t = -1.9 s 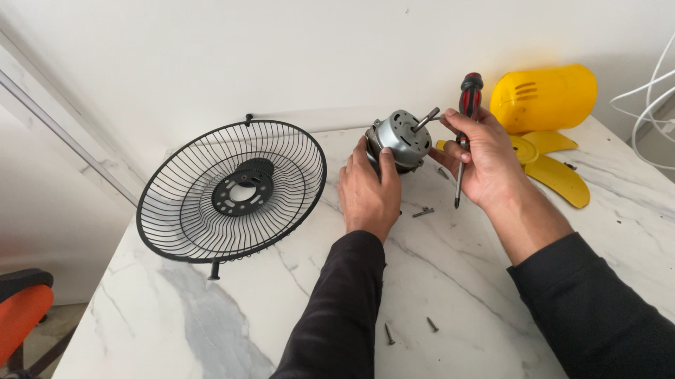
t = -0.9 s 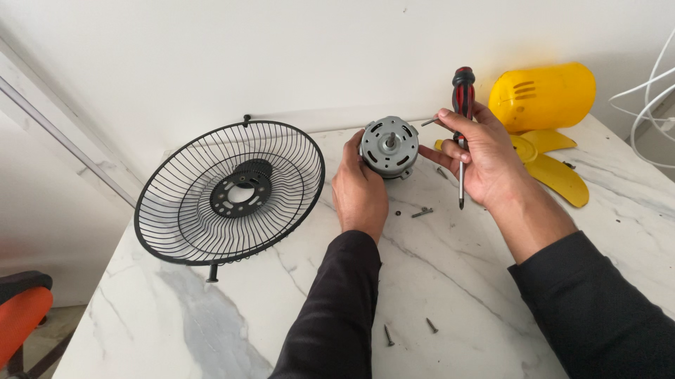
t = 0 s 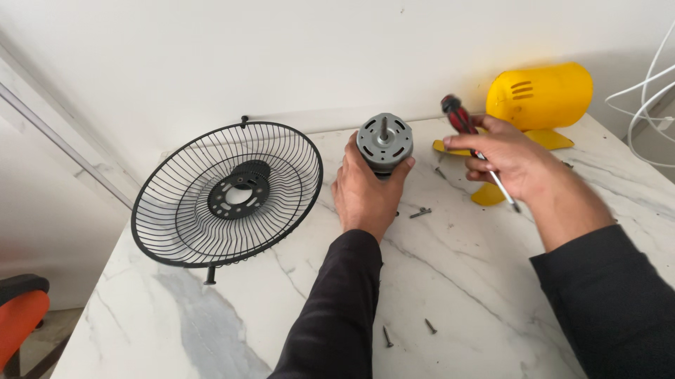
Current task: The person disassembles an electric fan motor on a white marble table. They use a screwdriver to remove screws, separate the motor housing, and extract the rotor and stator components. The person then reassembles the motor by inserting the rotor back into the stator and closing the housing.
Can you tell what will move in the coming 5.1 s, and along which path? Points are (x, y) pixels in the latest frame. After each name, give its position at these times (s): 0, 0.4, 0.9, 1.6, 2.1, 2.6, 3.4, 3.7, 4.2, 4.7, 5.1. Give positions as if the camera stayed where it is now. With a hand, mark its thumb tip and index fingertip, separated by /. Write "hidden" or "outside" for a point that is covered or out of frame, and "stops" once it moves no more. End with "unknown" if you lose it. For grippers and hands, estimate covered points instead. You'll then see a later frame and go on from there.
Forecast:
red and black screwdriver: (474, 142) (455, 167) (446, 149) (448, 157) (453, 162) (447, 178) (449, 187) stops
silver front motor housing cap: (384, 141) (384, 142) (381, 138) (372, 130) (378, 128) (379, 126) (388, 130) (392, 134) (400, 129) (396, 97) (435, 106)
copper-wound stator: (383, 173) (383, 174) (387, 166) (393, 163) (394, 167) (396, 166) (389, 167) (387, 169) (394, 173) (396, 160) (392, 160)
rotor with steel shaft: (384, 133) (377, 129) (373, 121) (365, 115) (372, 115) (374, 114) (391, 115) (403, 117) (414, 116) (397, 152) (390, 154)
long motor bolt: (441, 156) (437, 200) (398, 212) stops
left hand: (413, 162)/(357, 134) (413, 157)/(355, 142) (404, 144)/(358, 147) (372, 132)/(361, 140) (381, 137)/(357, 130) (383, 137)/(351, 130) (410, 150)/(364, 120) (416, 159)/(367, 117) (417, 171)/(374, 116) (413, 156)/(381, 128) (416, 162)/(390, 146)
right hand: (446, 143)/(451, 126) (423, 187)/(437, 173) (436, 154)/(441, 141) (440, 164)/(449, 150) (438, 172)/(451, 153) (431, 183)/(448, 156) (407, 125)/(405, 110) (398, 147)/(408, 102) (385, 169)/(410, 98) (392, 122)/(419, 71) (455, 81)/(446, 88)

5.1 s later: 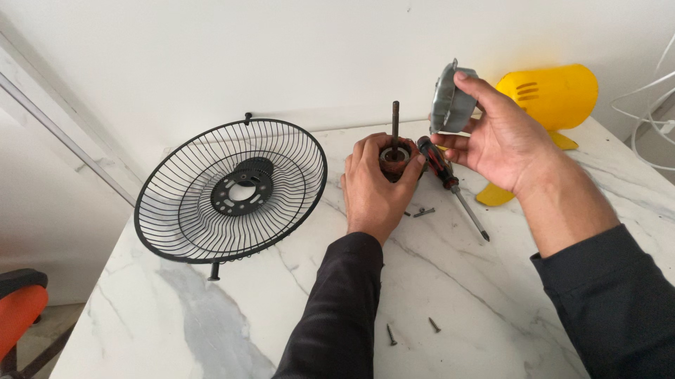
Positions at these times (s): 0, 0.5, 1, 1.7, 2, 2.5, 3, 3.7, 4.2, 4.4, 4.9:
silver front motor housing cap: (452, 100) (469, 107) (432, 136) (430, 132) (396, 122) stops
copper-wound stator: (397, 159) (394, 158) (372, 150) (367, 148) (369, 147) (372, 149) stops
rotor with steel shaft: (394, 153) (394, 152) (353, 140) (345, 144) (346, 144) (351, 147) (365, 159) (354, 161) (408, 167) stops
silver rear motor housing cap: hidden (412, 184) (397, 175) (395, 173) (397, 173) (402, 173) (405, 178) (415, 165) (415, 168) stops
left hand: (421, 161)/(395, 145) (423, 162)/(384, 146) (390, 142)/(355, 146) (379, 137)/(342, 144) (386, 140)/(351, 146) (401, 147)/(360, 145) (407, 151)/(364, 147) (400, 142)/(362, 145) (373, 133)/(353, 145) stops
right hand: (462, 80)/(452, 87) (479, 79)/(469, 96) (413, 166)/(431, 115) (440, 113)/(431, 123) (434, 131)/(431, 122) (413, 144)/(413, 139) (422, 148)/(411, 139) (402, 205)/(396, 135) (403, 203)/(406, 146) (400, 197)/(406, 144) (398, 188)/(395, 127)

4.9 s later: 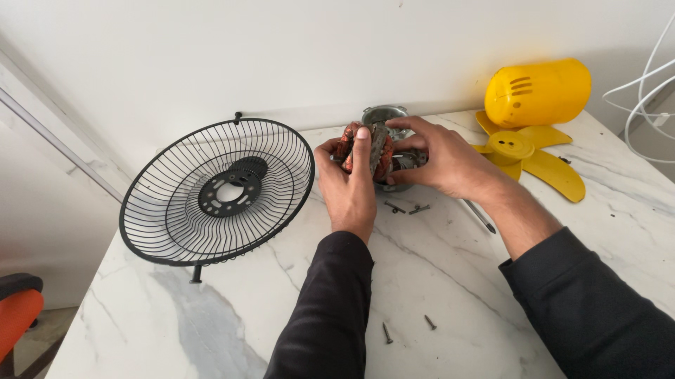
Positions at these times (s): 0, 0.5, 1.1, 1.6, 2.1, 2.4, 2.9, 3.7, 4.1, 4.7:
copper-wound stator: (367, 151) (361, 149) (353, 145) (350, 147) (351, 147) (353, 148) (348, 150) (339, 163) stops
rotor with steel shaft: (402, 161) (390, 165) (392, 162) (400, 162) (405, 163) (413, 156) (415, 154) (417, 155) (416, 158) (422, 155)
left hand: (362, 131)/(346, 145) (348, 132)/(341, 142) (327, 137)/(337, 141) (321, 139)/(335, 142) (321, 140)/(334, 142) (330, 137)/(336, 145) (374, 140)/(331, 148) (416, 172)/(375, 129) (429, 185)/(382, 131) (423, 189)/(410, 142)
right hand: (391, 186)/(388, 124) (396, 182)/(388, 154) (392, 182)/(396, 160) (403, 169)/(416, 149) (409, 155)/(412, 142) (424, 146)/(413, 136) (427, 148)/(412, 135) (428, 147)/(416, 137) (420, 149)/(419, 145) (432, 149)/(425, 135)

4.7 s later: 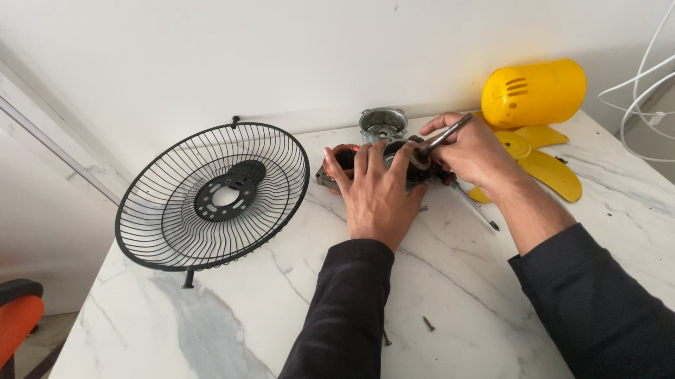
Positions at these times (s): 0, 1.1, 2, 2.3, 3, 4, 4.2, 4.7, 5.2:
rotor with steel shaft: (420, 157) (413, 157) (421, 144) (420, 146) (426, 144) (430, 142) (431, 142) (433, 142) (426, 150)
silver rear motor housing cap: (405, 162) (416, 171) (416, 171) (415, 171) (416, 172) stops
left hand: (421, 191)/(407, 145) (431, 187)/(399, 139) (430, 186)/(399, 132) (432, 184)/(400, 131) (429, 193)/(404, 172) (433, 194)/(407, 171) (430, 196)/(403, 162) (433, 196)/(406, 172) (433, 198)/(403, 145)
right hand: (429, 151)/(422, 137) (425, 125)/(437, 74) (442, 105)/(472, 71) (438, 108)/(465, 72) (441, 107)/(467, 74) (445, 104)/(468, 77) (447, 104)/(469, 77) (449, 105)/(471, 78) (437, 113)/(453, 87)

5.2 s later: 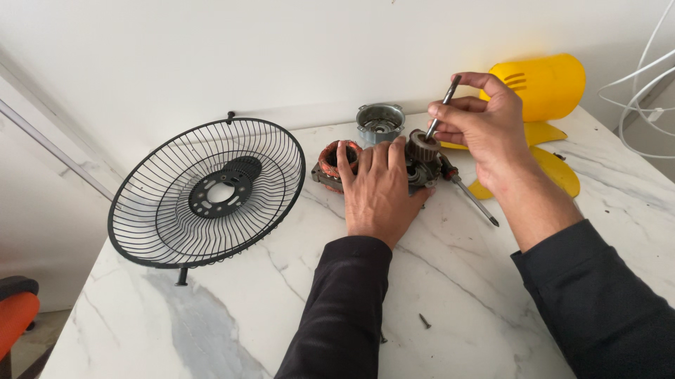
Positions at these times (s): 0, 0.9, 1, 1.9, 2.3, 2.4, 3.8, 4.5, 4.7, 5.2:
rotor with steel shaft: (423, 145) (409, 150) (411, 152) (413, 139) (411, 137) (412, 138) (430, 132) (436, 101) (436, 102) (410, 119)
silver rear motor housing cap: (418, 171) (414, 167) (417, 167) (406, 152) (404, 151) (403, 152) (419, 139) (407, 134) (406, 133) (396, 131)
left hand: (430, 194)/(400, 140) (433, 184)/(390, 126) (432, 188)/(395, 127) (434, 169)/(383, 116) (427, 169)/(382, 118) (425, 170)/(382, 118) (413, 159)/(398, 159) (398, 150)/(389, 164) (395, 148)/(387, 162) (393, 167)/(390, 161)
right hand: (434, 108)/(451, 82) (411, 119)/(418, 86) (411, 123)/(417, 89) (429, 104)/(439, 86) (406, 111)/(439, 98) (399, 115)/(438, 96) (420, 115)/(416, 113) (403, 115)/(420, 92) (402, 110)/(409, 96) (384, 146)/(459, 32)

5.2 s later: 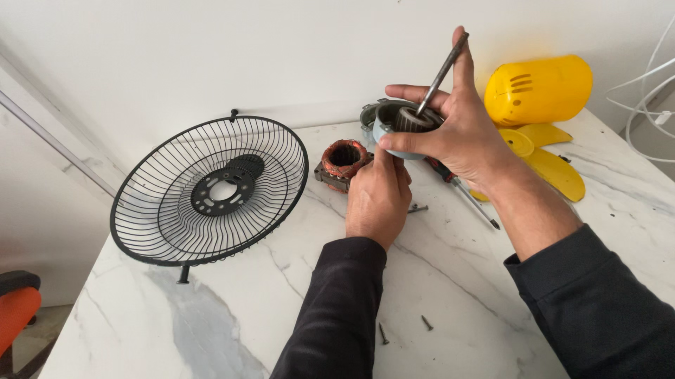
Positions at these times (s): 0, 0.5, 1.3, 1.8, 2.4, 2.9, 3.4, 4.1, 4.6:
red and black screwdriver: (454, 180) (454, 180) (454, 180) (454, 180) (454, 180) (454, 180) (454, 180) (450, 180) (432, 184)
rotor with steel shaft: (416, 119) (409, 126) (411, 127) (404, 129) (395, 140) (385, 138) (387, 140) (396, 141) (397, 142)
silver rear motor housing cap: (402, 131) (399, 135) (403, 145) (399, 146) (388, 147) (384, 146) (385, 145) (390, 147) (391, 148)
left hand: (398, 167)/(395, 161) (401, 169)/(400, 172) (415, 165)/(397, 165) (433, 168)/(389, 145) (429, 162)/(369, 122) (417, 156)/(360, 126) (416, 161)/(363, 123) (419, 161)/(366, 126) (420, 160)/(368, 128)
right hand: (390, 146)/(467, 31) (385, 157)/(430, 37) (404, 117)/(395, 89) (392, 124)/(387, 100) (384, 137)/(386, 112) (413, 115)/(410, 92) (435, 128)/(428, 116) (427, 166)/(432, 142) (431, 143)/(438, 124)

